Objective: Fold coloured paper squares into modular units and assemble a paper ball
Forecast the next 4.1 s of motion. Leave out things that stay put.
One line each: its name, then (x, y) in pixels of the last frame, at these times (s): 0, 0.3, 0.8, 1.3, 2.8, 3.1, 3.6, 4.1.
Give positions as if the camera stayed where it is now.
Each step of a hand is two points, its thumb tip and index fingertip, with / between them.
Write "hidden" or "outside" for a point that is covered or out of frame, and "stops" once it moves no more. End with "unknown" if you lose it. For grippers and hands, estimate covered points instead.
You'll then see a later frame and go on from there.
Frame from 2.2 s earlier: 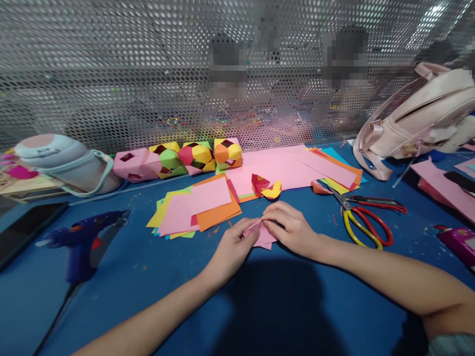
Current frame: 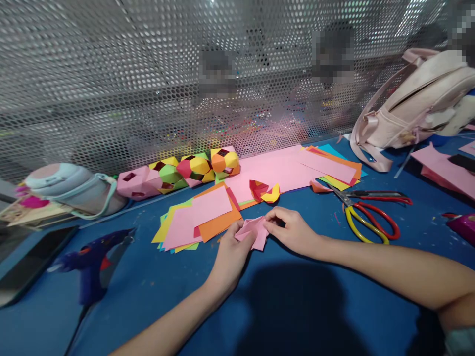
folded pink paper piece: (255, 232) (257, 233) (260, 236) (261, 242) (264, 248) (265, 247) (265, 248) (256, 233)
left hand: (258, 229)/(255, 228) (260, 229)/(257, 229) (260, 227)/(263, 229) (256, 222)/(261, 227) (259, 230)/(265, 237) (262, 232)/(266, 234) (264, 231)/(267, 231) (256, 225)/(255, 223)

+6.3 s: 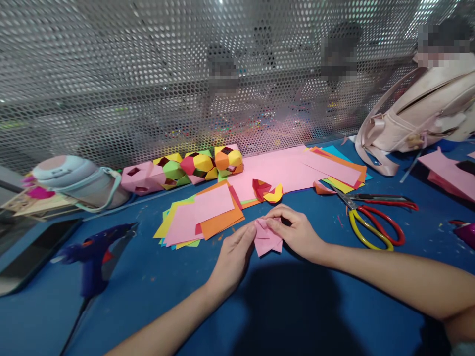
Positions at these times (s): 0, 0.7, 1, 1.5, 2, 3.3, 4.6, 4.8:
folded pink paper piece: (266, 238) (265, 241) (267, 244) (270, 248) (272, 251) (267, 244) (262, 234) (262, 235)
left hand: (259, 227)/(267, 219) (258, 228)/(268, 227) (261, 230)/(270, 230) (266, 233)/(275, 237) (270, 236)/(279, 238) (261, 232)/(265, 234) (261, 226)/(260, 222) (261, 227)/(263, 220)
right hand: (266, 221)/(262, 222) (265, 225)/(263, 230) (265, 228)/(263, 229) (268, 232)/(268, 235) (271, 234)/(272, 237) (263, 232)/(265, 233) (270, 221)/(272, 226) (269, 222)/(272, 227)

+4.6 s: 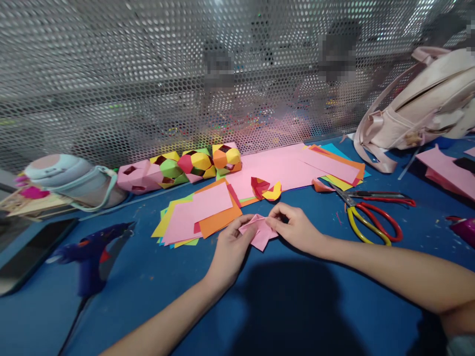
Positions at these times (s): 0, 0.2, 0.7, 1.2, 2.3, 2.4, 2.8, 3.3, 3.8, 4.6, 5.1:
left hand: (259, 224)/(258, 220) (260, 225)/(262, 218) (261, 224)/(258, 214) (260, 224)/(262, 221) (263, 227)/(260, 223) (263, 227)/(259, 223) (263, 229)/(262, 220) (262, 227)/(262, 222) (258, 228)/(253, 228) (260, 228)/(263, 229) (260, 229)/(261, 230)
right hand: (268, 219)/(271, 224) (268, 220)/(271, 225) (268, 220)/(270, 226) (267, 222)/(269, 229) (267, 224)/(270, 230) (267, 224)/(269, 230) (268, 224)/(272, 231) (268, 224)/(268, 229) (264, 229)/(268, 232) (266, 223)/(273, 233) (267, 232)/(262, 228)

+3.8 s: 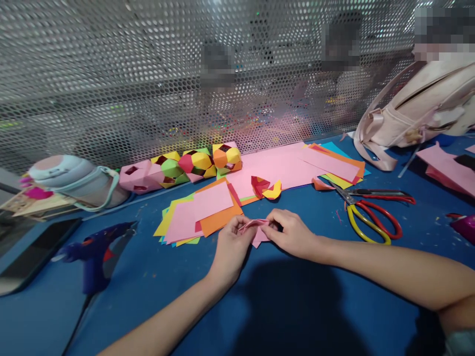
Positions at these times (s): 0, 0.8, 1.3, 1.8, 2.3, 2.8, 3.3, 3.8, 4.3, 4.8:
folded pink paper piece: (258, 231) (262, 233) (260, 233) (258, 232) (256, 229) (268, 247) (269, 254) (264, 237) (262, 238) (255, 230)
left hand: (258, 226)/(253, 226) (260, 226)/(264, 228) (260, 227)/(261, 228) (258, 227)/(252, 229) (255, 225)/(248, 225) (268, 235)/(260, 240) (268, 240)/(259, 243) (268, 235)/(258, 236) (261, 229)/(253, 235) (255, 223)/(249, 224)
right hand: (264, 227)/(268, 230) (267, 221)/(273, 231) (268, 230)/(263, 226) (264, 225)/(263, 226) (266, 219)/(267, 228) (258, 235)/(259, 239) (257, 239)/(257, 244) (257, 240)/(251, 227) (261, 224)/(259, 227) (262, 225)/(273, 234)

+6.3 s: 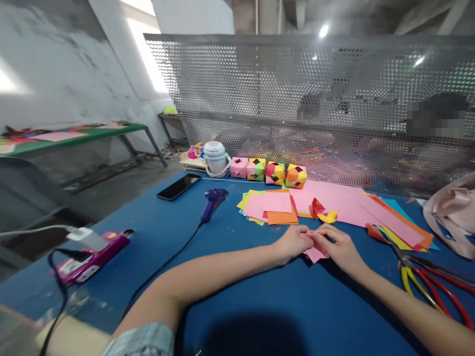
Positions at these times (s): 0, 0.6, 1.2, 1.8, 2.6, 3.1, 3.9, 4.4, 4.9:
folded pink paper piece: (315, 250) (247, 260) (218, 245) (269, 247) (274, 248) (273, 249) (274, 249) (273, 247) (275, 245)
blue hot glue gun: (214, 201) (214, 200) (247, 222) (300, 258) (297, 262) (297, 264) (295, 264) (296, 262) (321, 246)
left hand: (315, 243)/(313, 241) (246, 252)/(245, 252) (223, 238)/(225, 235) (272, 244)/(273, 241) (282, 242)/(278, 244) (281, 242)/(276, 244) (282, 243)/(276, 245) (278, 243)/(276, 243) (277, 244)/(277, 240)
right hand: (317, 231)/(314, 238) (206, 208)/(220, 202) unknown

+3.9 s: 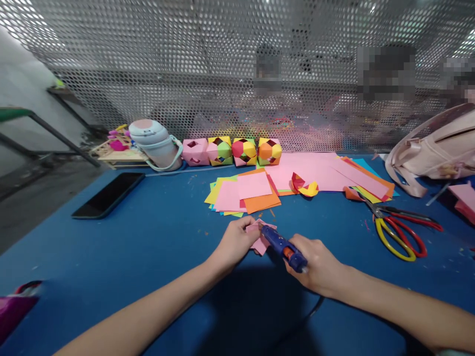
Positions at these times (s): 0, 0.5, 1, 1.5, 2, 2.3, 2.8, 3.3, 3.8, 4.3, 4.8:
folded pink paper piece: (259, 238) (258, 236) (259, 233) (263, 243) (276, 270) (278, 273) (280, 273) (282, 276) (282, 279) (283, 282) (287, 296)
blue hot glue gun: (285, 249) (286, 247) (309, 224) (303, 221) stops
left hand: (267, 229)/(261, 234) (263, 230)/(261, 231) (262, 232)/(261, 227) (266, 237)/(264, 237) (274, 259)/(276, 262) (277, 262)/(281, 274) (280, 263)/(285, 277) (283, 259)/(282, 261) (281, 259)/(276, 267) (282, 261)/(280, 267) (284, 276)/(279, 288)
right hand: (289, 260)/(289, 259) (289, 259)/(290, 257) (299, 234)/(295, 234) (297, 234)/(309, 231) (290, 265)/(291, 264) (291, 259)/(294, 270) (288, 261)/(292, 267) (288, 261)/(290, 268) (289, 262)/(286, 263) (293, 263)/(283, 268) (287, 272)/(287, 284)

